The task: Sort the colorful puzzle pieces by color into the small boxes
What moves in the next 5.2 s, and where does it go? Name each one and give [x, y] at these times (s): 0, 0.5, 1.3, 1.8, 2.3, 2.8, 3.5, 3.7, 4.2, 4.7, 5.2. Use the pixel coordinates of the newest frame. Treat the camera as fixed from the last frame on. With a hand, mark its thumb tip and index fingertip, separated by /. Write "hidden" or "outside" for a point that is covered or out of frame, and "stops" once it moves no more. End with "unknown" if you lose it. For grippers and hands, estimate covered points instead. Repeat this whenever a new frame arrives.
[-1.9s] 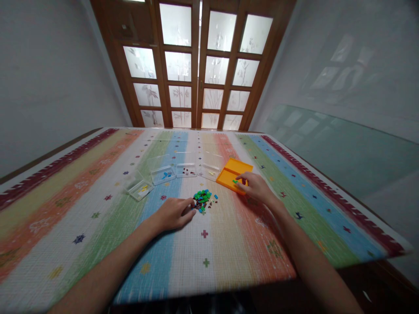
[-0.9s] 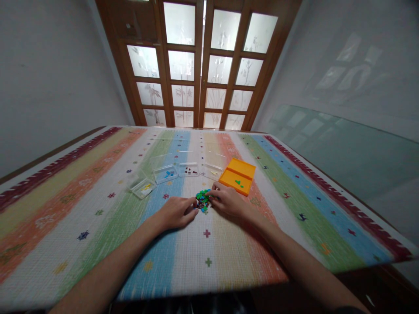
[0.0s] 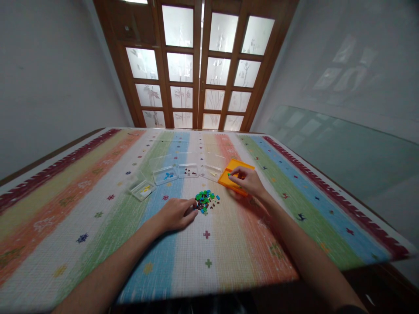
blue puzzle piece: hidden hidden hidden hidden hidden hidden [196, 205] [188, 198] [163, 172] [163, 174] hidden
left hand: [196, 213]/[195, 211] [196, 213]/[196, 211] [196, 213]/[196, 211] [196, 212]/[196, 210] [196, 213]/[196, 211] [197, 212]/[196, 211] [194, 211]/[195, 211] [187, 200]/[188, 200] [163, 174]/[164, 174] [160, 174]/[162, 176] [194, 196]/[194, 191]
right hand: [229, 177]/[231, 178] [232, 178]/[230, 178] [234, 179]/[228, 177] [233, 178]/[229, 179] [231, 179]/[227, 180] [235, 178]/[231, 178] [220, 200]/[218, 205] [221, 199]/[219, 202] [222, 199]/[219, 201] [222, 200]/[218, 201] [215, 198]/[212, 201]

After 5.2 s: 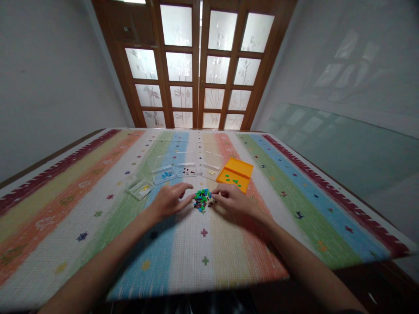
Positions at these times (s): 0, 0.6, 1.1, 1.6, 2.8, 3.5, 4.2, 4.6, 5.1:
blue puzzle piece: hidden [195, 194] [162, 175] [159, 170] [160, 174] hidden hidden hidden hidden
left hand: [192, 195]/[192, 190] [192, 194]/[192, 193] [160, 174]/[159, 176] [158, 171]/[158, 173] [154, 177]/[161, 176] [180, 186]/[181, 185] [194, 208]/[195, 207] [198, 208]/[199, 205] [194, 201]/[195, 203]

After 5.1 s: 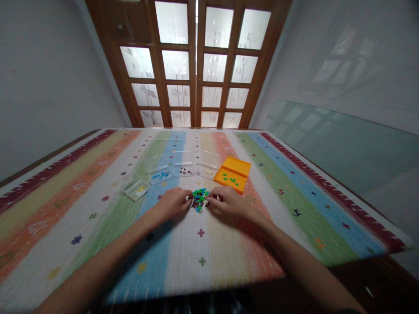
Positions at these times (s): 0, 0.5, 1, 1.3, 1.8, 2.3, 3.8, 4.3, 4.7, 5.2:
dark brown puzzle piece: hidden hidden [197, 200] [191, 194] [182, 167] [190, 169] hidden hidden hidden hidden
dark brown puzzle piece: hidden hidden hidden hidden hidden hidden hidden hidden [194, 199] [184, 166]
left hand: [191, 201]/[192, 203] [195, 203]/[194, 206] [196, 202]/[195, 204] [190, 195]/[190, 196] [182, 169]/[181, 169] [189, 168]/[188, 169] [187, 204]/[193, 207] [195, 207]/[197, 210] [193, 200]/[194, 204] [184, 167]/[184, 170]

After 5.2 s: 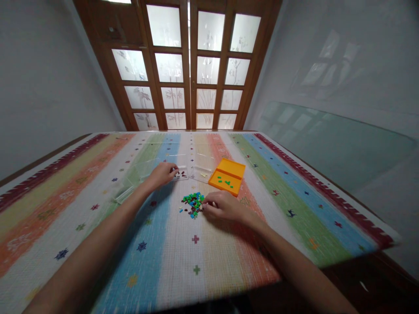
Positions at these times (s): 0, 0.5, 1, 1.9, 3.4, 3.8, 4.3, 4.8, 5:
dark brown puzzle piece: hidden hidden [186, 203] [173, 171] hidden hidden hidden hidden hidden
dark brown puzzle piece: hidden hidden hidden hidden [185, 194] [176, 170] hidden hidden hidden

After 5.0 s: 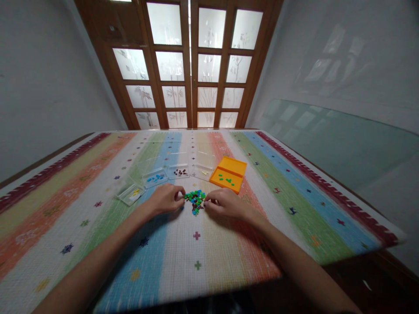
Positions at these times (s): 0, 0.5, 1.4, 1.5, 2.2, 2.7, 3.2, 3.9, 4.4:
pale yellow puzzle piece: hidden hidden hidden hidden hidden [183, 203] [198, 169] hidden hidden
left hand: [182, 200]/[184, 199] [182, 197]/[182, 200] [169, 165]/[171, 165] [168, 166]/[170, 165] [180, 206]/[182, 205] [182, 205]/[183, 207] [197, 171]/[197, 171] [192, 169]/[195, 168] [185, 205]/[184, 204]

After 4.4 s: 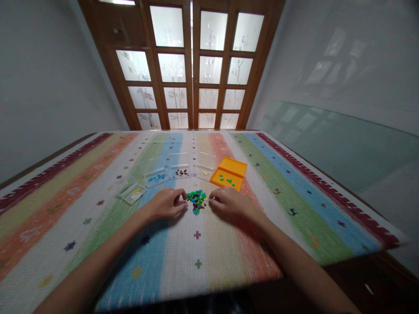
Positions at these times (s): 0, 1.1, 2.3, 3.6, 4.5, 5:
blue puzzle piece: [187, 202] [161, 171] hidden hidden hidden hidden
blue puzzle piece: hidden hidden [187, 195] [155, 176] hidden hidden
left hand: [186, 205]/[185, 203] [161, 172]/[161, 173] [185, 198]/[188, 197] [154, 176]/[154, 178] [152, 175]/[150, 182] [177, 200]/[178, 199]

